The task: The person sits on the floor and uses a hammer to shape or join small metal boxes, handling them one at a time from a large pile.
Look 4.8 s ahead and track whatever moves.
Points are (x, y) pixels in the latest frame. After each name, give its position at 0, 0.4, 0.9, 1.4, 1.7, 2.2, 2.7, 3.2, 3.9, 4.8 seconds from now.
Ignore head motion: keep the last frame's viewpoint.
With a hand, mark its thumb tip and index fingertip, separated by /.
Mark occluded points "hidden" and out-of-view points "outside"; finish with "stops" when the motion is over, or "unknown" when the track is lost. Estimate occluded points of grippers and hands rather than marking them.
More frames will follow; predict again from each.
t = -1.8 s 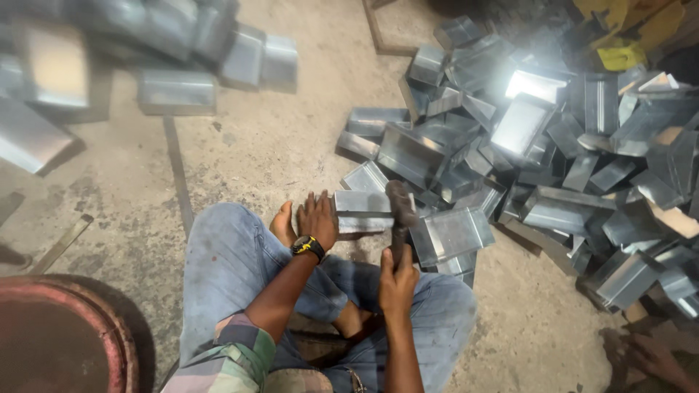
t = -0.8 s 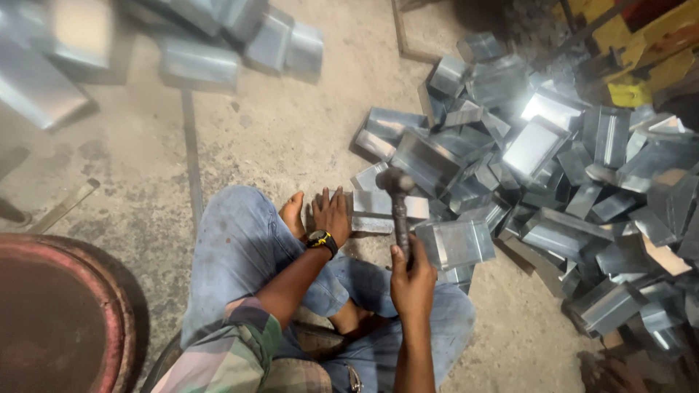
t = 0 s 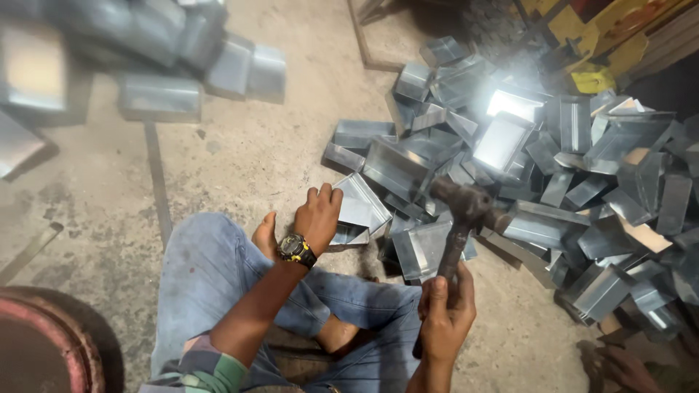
ball-peen hammer: (461, 224) (401, 233) (521, 265) (385, 224) (411, 237) (455, 232) (368, 206) (368, 215) (372, 217) (414, 221)
small sheet-metal box: (340, 216) (343, 219) (338, 219) (336, 216) (339, 217) (369, 213) (371, 211) (366, 211) stops
left hand: (330, 204)/(332, 197) (323, 217)/(326, 189) (330, 224)/(335, 206) (334, 219)/(337, 206) (335, 217)/(337, 205) (338, 224)/(340, 207) (338, 224)/(335, 207) (333, 220)/(333, 208) (332, 223)/(331, 211) (331, 223)/(327, 211)
right hand: (434, 277)/(444, 260) (398, 277)/(400, 268) (490, 312)/(489, 292) (392, 260)/(399, 247) (400, 275)/(397, 261) (440, 278)/(440, 257) (381, 245)/(387, 224) (380, 261)/(387, 234) (378, 263)/(390, 235) (405, 273)/(426, 247)

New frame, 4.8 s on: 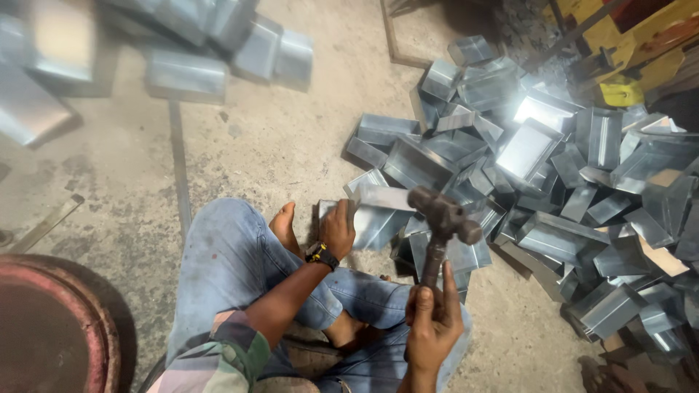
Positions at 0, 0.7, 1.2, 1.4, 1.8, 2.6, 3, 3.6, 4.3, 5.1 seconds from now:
ball-peen hammer: (439, 233) (394, 218) (432, 230) (456, 245) (440, 249) (439, 277) (424, 274) (439, 273) (495, 300) (498, 299)
small sheet-metal box: (382, 211) (380, 204) (383, 204) (378, 205) (366, 215) outside hidden hidden hidden hidden
small sheet-metal box: (459, 253) (459, 253) (459, 253) (459, 253) (459, 253) (459, 253) (459, 253) (459, 253) (458, 259) (382, 215)
left hand: (347, 220)/(346, 207) (345, 215)/(347, 197) (346, 212)/(348, 197) (353, 207)/(359, 195) (328, 213)/(322, 187) (246, 26)/(264, 37) (276, 109)/(272, 111) (434, 229)/(428, 221) (452, 285)/(449, 281) (432, 233)/(432, 229)
right hand: (423, 285)/(448, 260) (391, 273)/(407, 248) (418, 286)/(437, 264) (435, 294)/(455, 273) (426, 296)/(442, 276) (426, 303)/(439, 291) (410, 301)/(421, 289) (424, 305)/(430, 294) (465, 325)/(478, 317) (463, 322)/(479, 313)

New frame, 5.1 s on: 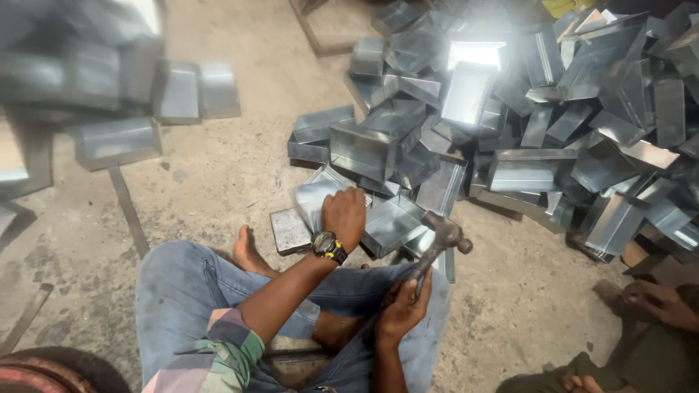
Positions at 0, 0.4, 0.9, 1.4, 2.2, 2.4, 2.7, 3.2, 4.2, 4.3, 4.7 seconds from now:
ball-peen hammer: (439, 245) (417, 238) (375, 224) (374, 211) (355, 218) (376, 200) (349, 203) (377, 217) (401, 221) (422, 224) (366, 210)
small sheet-metal box: (323, 202) (320, 226) (314, 199) (314, 197) (313, 199) (313, 210) (309, 219) (326, 217) (307, 187) stops
left hand: (362, 203)/(361, 200) (348, 198)/(345, 183) (321, 200)/(301, 169) (313, 196)/(295, 167) (311, 199)/(292, 169) (308, 216)/(292, 181) (307, 223)/(289, 189) (297, 213)/(297, 195) (316, 193)/(290, 163) (316, 194)/(292, 164) (320, 198)/(298, 166)
right hand: (410, 278)/(427, 264) (393, 277)/(410, 262) (363, 269)/(381, 249) (359, 255)/(377, 233) (350, 259)/(360, 239) (363, 258)/(378, 238) (341, 243)/(351, 222) (368, 254)/(380, 240) (378, 276)/(397, 256) (383, 276)/(402, 258) (363, 255)/(373, 239)

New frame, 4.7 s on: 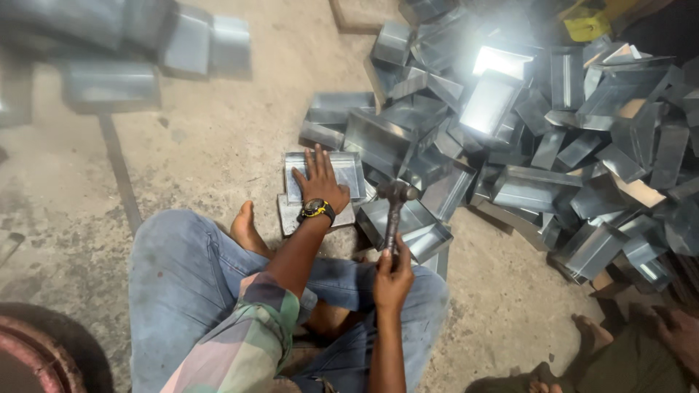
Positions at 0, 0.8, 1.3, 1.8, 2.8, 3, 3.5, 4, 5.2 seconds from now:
ball-peen hammer: (394, 207) (393, 206) (388, 213) (421, 207) (377, 210) (425, 220) (357, 205) (335, 216) (385, 196)
small sheet-metal box: (324, 178) (318, 210) (315, 216) (318, 200) (319, 203) (320, 209) (320, 198) (331, 197) (321, 202)
left hand: (343, 188)/(324, 153) (334, 225)/(318, 184) (331, 213)/(323, 184) (329, 207)/(329, 188) (333, 204)/(328, 185) (309, 199)/(311, 175) (283, 206)/(277, 181) (288, 209)/(280, 184) (319, 187)/(321, 182)
right hand: (386, 251)/(397, 236) (382, 254)/(395, 236) (380, 247)/(392, 233) (407, 255)/(419, 235) (378, 252)/(386, 235) (412, 274)/(421, 253) (351, 248)/(365, 230) (331, 264)/(342, 240) (378, 242)/(396, 219)

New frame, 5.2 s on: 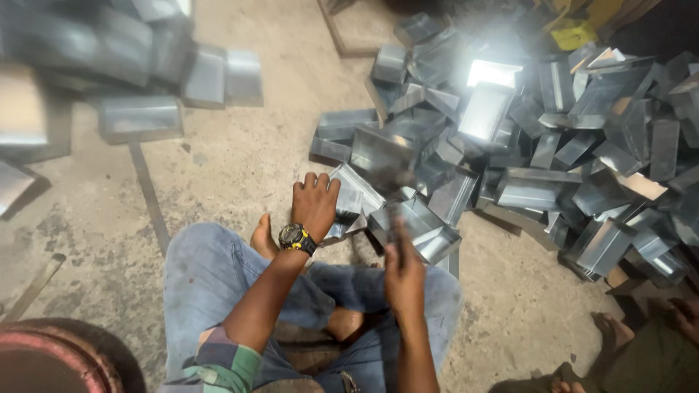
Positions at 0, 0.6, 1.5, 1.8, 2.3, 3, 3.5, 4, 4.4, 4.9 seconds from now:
ball-peen hammer: (393, 196) (396, 215) (378, 215) (427, 208) (340, 199) (377, 218) (381, 216) (386, 219) (409, 225) (380, 217)
small sheet-metal box: (333, 207) (331, 204) (322, 215) (349, 199) (357, 203) (320, 212) (322, 211) (324, 211) (336, 204) (336, 199)
left hand: (331, 194)/(332, 189) (308, 202)/(294, 176) (317, 205)/(318, 199) (323, 213)/(319, 194) (327, 219)/(323, 205) (323, 204)/(324, 198) (321, 210)/(322, 200) (319, 209)/(323, 194) (297, 218)/(289, 201) (309, 226)/(293, 211)
right hand: (390, 240)/(404, 216) (396, 264)/(408, 239) (379, 255)/(390, 235) (413, 263)/(428, 238) (360, 248)/(362, 221) (378, 257)/(388, 236) (382, 258)/(387, 237) (381, 265)/(390, 247) (393, 270)/(405, 249) (371, 261)/(381, 246)

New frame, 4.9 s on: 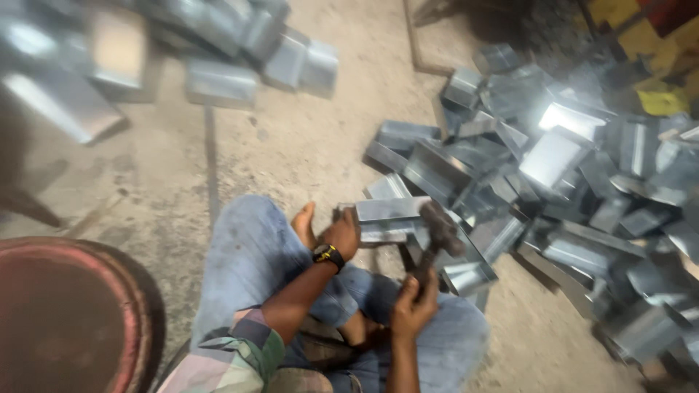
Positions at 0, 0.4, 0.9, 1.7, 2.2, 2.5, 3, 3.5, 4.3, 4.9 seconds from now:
ball-peen hammer: (435, 242) (443, 257) (471, 272) (500, 284) (503, 298) (486, 286) (483, 267) (440, 249) (449, 251) (478, 261)
small sheet-metal box: (391, 214) (369, 204) outside hidden hidden hidden hidden hidden hidden hidden
small sheet-metal box: (437, 251) (437, 251) (437, 251) (437, 251) (450, 258) (400, 240) (389, 211) (392, 207) (381, 232) (388, 212)
left hand: (359, 232)/(348, 214) (347, 214)/(347, 219) (307, 115)/(291, 109) (375, 209)/(367, 199) (434, 278)/(431, 272) (368, 262)/(368, 258) (396, 214)/(386, 182) (390, 215)/(387, 178) (386, 213)/(380, 200) (395, 230)/(393, 186)
right hand: (414, 282)/(427, 271) (424, 290)/(433, 281) (440, 298)/(449, 297) (468, 303)/(467, 298) (470, 310)/(470, 307) (469, 308)/(456, 311) (469, 295)/(460, 285) (435, 268)/(433, 273) (436, 274)/(432, 284) (462, 289)/(451, 277)

